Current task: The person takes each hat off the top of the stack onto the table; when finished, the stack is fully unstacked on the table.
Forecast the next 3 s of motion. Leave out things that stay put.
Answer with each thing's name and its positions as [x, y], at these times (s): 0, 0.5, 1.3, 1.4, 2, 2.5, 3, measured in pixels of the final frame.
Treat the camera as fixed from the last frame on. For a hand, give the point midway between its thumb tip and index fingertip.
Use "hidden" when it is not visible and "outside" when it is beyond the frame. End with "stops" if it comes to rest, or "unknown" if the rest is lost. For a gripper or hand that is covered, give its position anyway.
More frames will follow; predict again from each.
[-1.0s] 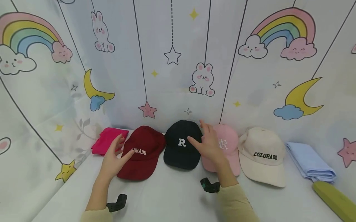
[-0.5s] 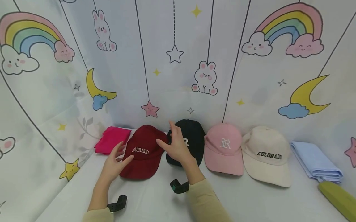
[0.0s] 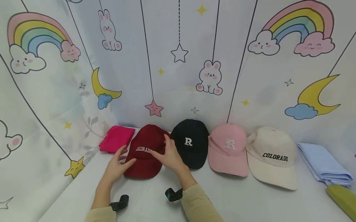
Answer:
dark red COLORADO cap: [146, 150] [147, 150] [147, 151] [146, 150] [149, 147] stops
left hand: [131, 153] [131, 156] [131, 158] [132, 158] [136, 152] [136, 151] [137, 149]

